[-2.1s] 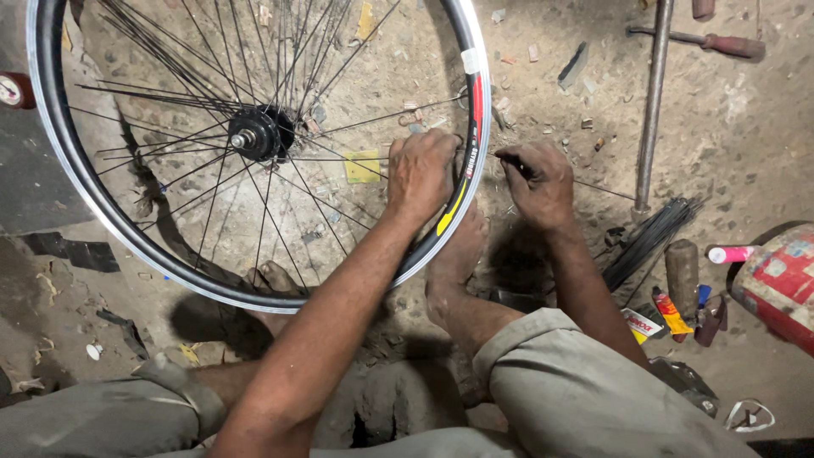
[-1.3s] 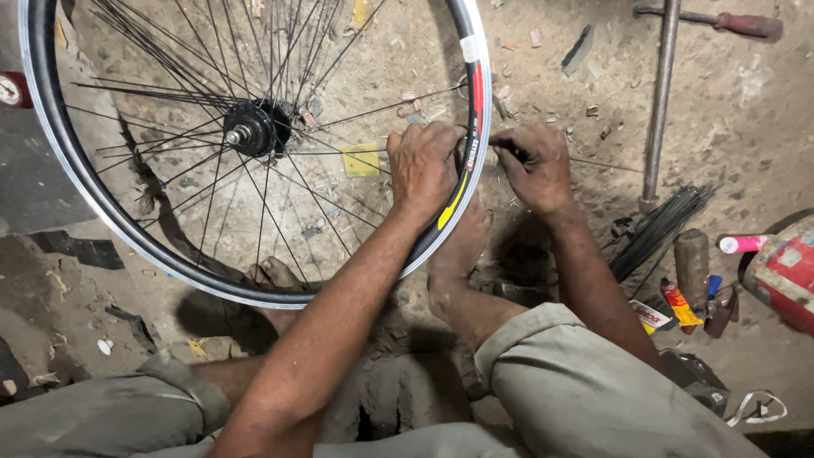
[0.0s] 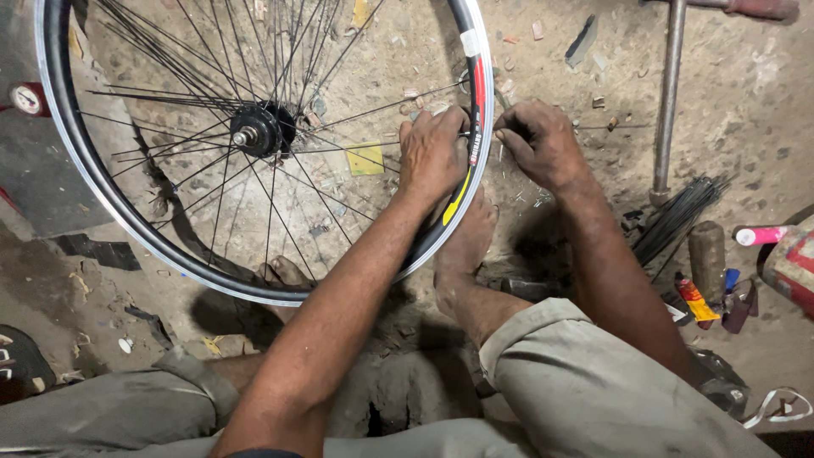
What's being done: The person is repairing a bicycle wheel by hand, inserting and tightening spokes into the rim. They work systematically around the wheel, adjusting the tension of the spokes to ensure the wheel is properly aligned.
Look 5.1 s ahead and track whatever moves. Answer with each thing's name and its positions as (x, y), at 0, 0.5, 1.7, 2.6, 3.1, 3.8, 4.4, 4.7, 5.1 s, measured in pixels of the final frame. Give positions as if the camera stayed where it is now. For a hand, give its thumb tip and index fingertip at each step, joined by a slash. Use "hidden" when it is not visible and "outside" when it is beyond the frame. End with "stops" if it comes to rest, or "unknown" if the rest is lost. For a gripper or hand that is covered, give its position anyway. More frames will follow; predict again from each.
bicycle wheel with silver and black rim: (263, 113) (262, 113) (266, 115) (262, 117) (259, 115) (258, 109) (286, 105) (270, 73) outside
single thin black spoke: (579, 127) (580, 121) (587, 123) (589, 136) (583, 116) (592, 223) hidden hidden hidden
left hand: (457, 142)/(463, 126) (460, 140)/(462, 127) (461, 137)/(461, 129) (461, 137)/(461, 131) (457, 137)/(460, 126) (485, 173)/(463, 140) (438, 239)/(440, 214) (433, 224)/(433, 196) unknown
right hand: (498, 134)/(503, 124) (497, 141)/(500, 132) (509, 136)/(508, 134) (518, 121)/(521, 123) (542, 111)/(540, 111) (521, 167)/(532, 164) (472, 212)/(480, 202) (586, 191)/(591, 179) unknown

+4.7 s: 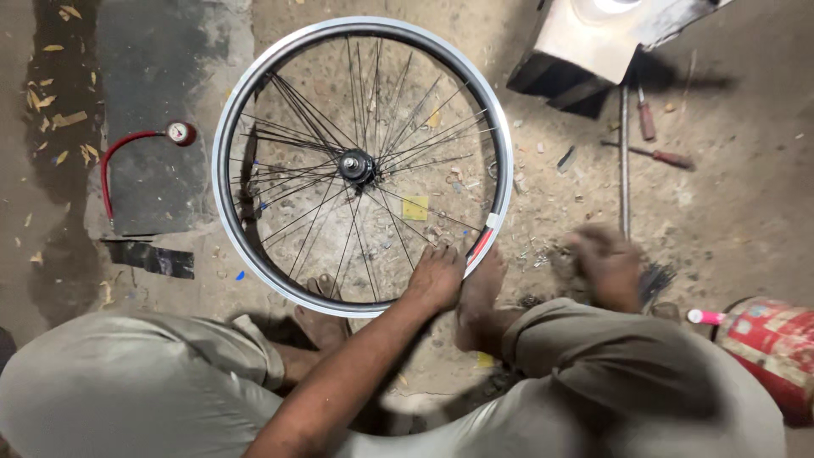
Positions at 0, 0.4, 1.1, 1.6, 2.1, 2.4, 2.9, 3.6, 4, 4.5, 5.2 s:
bicycle wheel with silver and black rim: (361, 165) (340, 232) stops
single thin black spoke: hidden hidden (715, 262) (762, 302) (747, 295) (695, 298) (706, 277) (705, 288) (713, 282) (785, 258) (758, 249)
left hand: (459, 276)/(460, 256) (568, 160)/(619, 121) (426, 139)/(435, 123) (400, 145)/(416, 122) (402, 136)/(419, 114) (421, 169)/(436, 149) (423, 161)/(434, 147) (419, 143)/(427, 156) (397, 151)/(407, 184) (421, 178)/(428, 172) (420, 173)/(428, 192)
right hand: (569, 239)/(572, 235) (729, 129)/(764, 111) (530, 166)/(558, 139) (478, 226)/(487, 195) (480, 219)/(484, 181) (494, 213)/(517, 186) (491, 207)/(515, 184) (476, 211)/(499, 186) (468, 223)/(478, 192) (475, 223)/(495, 198) (465, 211)/(503, 199)

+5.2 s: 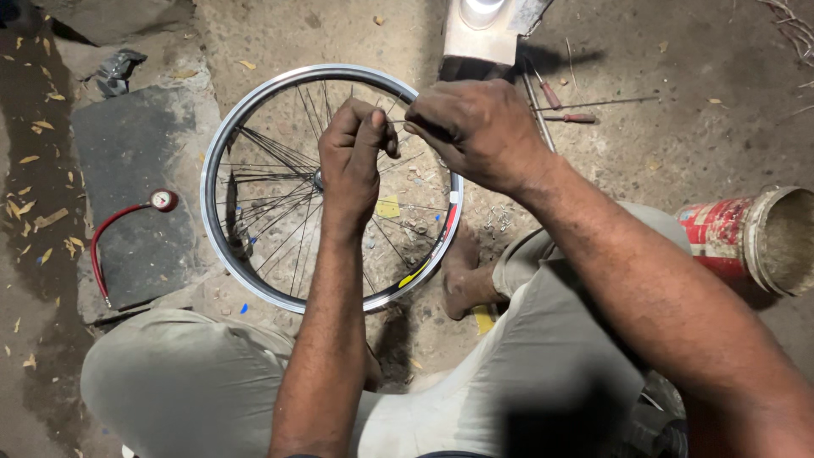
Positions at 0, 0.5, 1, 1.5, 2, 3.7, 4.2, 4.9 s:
bicycle wheel with silver and black rim: (331, 187) (331, 187) (331, 187) (331, 187) (331, 187) (354, 213) (340, 200) (335, 201)
single thin black spoke: (532, 109) (523, 141) (536, 134) (542, 134) (544, 135) hidden (527, 24) (505, 32)
left hand: (380, 112)/(385, 134) (392, 123)/(392, 132) (397, 128)/(397, 136) (395, 127)/(393, 140) (384, 145)/(395, 147) (458, 266)/(450, 265) (441, 260)/(424, 266) (403, 234)/(396, 208)
right hand: (407, 128)/(424, 119) (417, 139)/(424, 128) (418, 143)/(425, 124) (417, 145)/(419, 132) (428, 133)/(433, 120) (392, 57)/(391, 65) (487, 46)/(481, 57) (463, 47)/(461, 55)

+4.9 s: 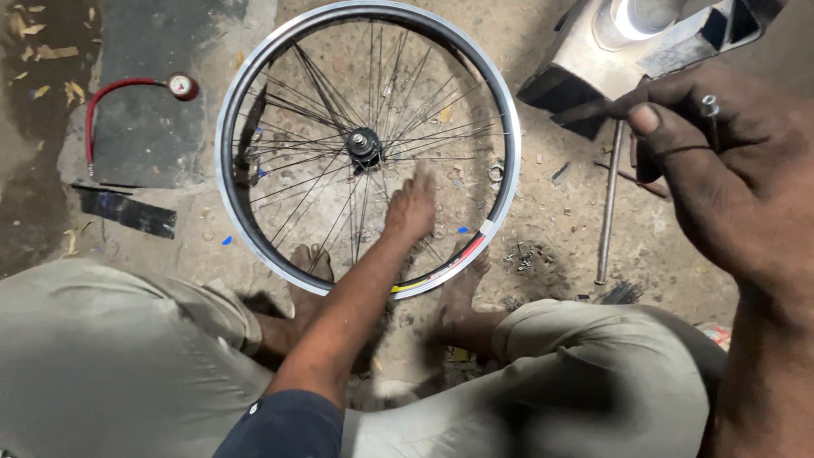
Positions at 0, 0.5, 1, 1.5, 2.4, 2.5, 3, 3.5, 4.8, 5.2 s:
single thin black spoke: (712, 122) (681, 145) (680, 147) (689, 154) (699, 155) (695, 152) (678, 153) (664, 165) (679, 173) (688, 185)
left hand: (422, 207)/(426, 175) (413, 183)/(415, 161) (423, 214)/(417, 215) (403, 163)/(400, 156) (413, 198)/(416, 190) (413, 200)/(416, 187) (391, 146)/(388, 124) (375, 128)/(369, 129) (433, 169)/(442, 163) (439, 175)/(429, 171)
right hand: (640, 110)/(625, 112) (616, 126)/(612, 117) (615, 133)/(608, 126) (618, 137)/(615, 129) (610, 134)/(614, 128) (611, 132)/(615, 125) (594, 132)/(599, 119) (580, 146)/(590, 122) (596, 136)/(601, 125) (602, 147)/(609, 132)

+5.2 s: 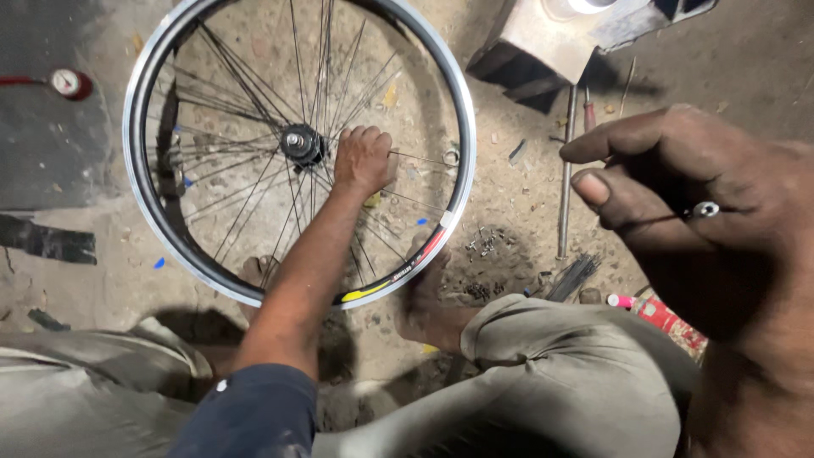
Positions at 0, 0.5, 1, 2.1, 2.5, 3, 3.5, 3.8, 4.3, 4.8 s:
bicycle wheel with silver and black rim: (300, 144) (306, 150) (299, 150) (294, 165) (291, 170) (297, 161) (304, 156) stops
single thin black spoke: (680, 215) (697, 199) (750, 219) hidden hidden (518, 275) (514, 278) (512, 270) stops
left hand: (395, 157)/(384, 152) (387, 189)/(386, 188) (411, 233)/(412, 226) (424, 231)/(434, 230) (424, 227)/(433, 229) (423, 237)/(435, 228) (422, 230)/(437, 228) (427, 234)/(438, 227) (421, 235)/(437, 228) (441, 229)/(435, 229)
right hand: (576, 165)/(583, 144) (584, 167)/(588, 149) (623, 208)/(617, 206) (472, 219)/(471, 219) (460, 251)/(463, 252) (456, 247)/(460, 245) (456, 244)/(459, 243) (456, 241)/(461, 241) stops

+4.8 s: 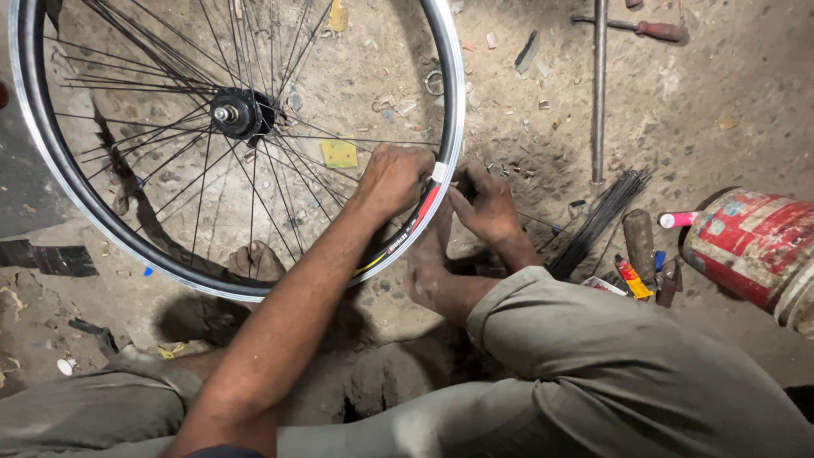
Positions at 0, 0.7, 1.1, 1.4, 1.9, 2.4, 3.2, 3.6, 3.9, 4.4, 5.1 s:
bicycle wheel with silver and black rim: (237, 112) (234, 110) (233, 108) (230, 108) (228, 107) (232, 101) (119, 250) stops
single thin black spoke: (521, 214) (521, 212) (526, 214) (524, 214) (527, 209) (529, 204) (597, 266) hidden (567, 453) outside outside
left hand: (431, 172)/(426, 172) (424, 175)/(422, 168) (420, 171)/(419, 171) (420, 173)/(420, 172) (417, 172)/(416, 168) (419, 170)/(419, 161) (490, 228)/(504, 183) outside (106, 375)/(161, 321) (6, 331)/(84, 278) (51, 315)/(126, 251)
right hand: (451, 189)/(459, 178) (450, 191)/(454, 180) (457, 193)/(454, 187) (455, 188)/(461, 189) (494, 185)/(499, 183) (466, 169)/(471, 162) (551, 160)/(559, 135) outside (371, 405)/(467, 364) unknown

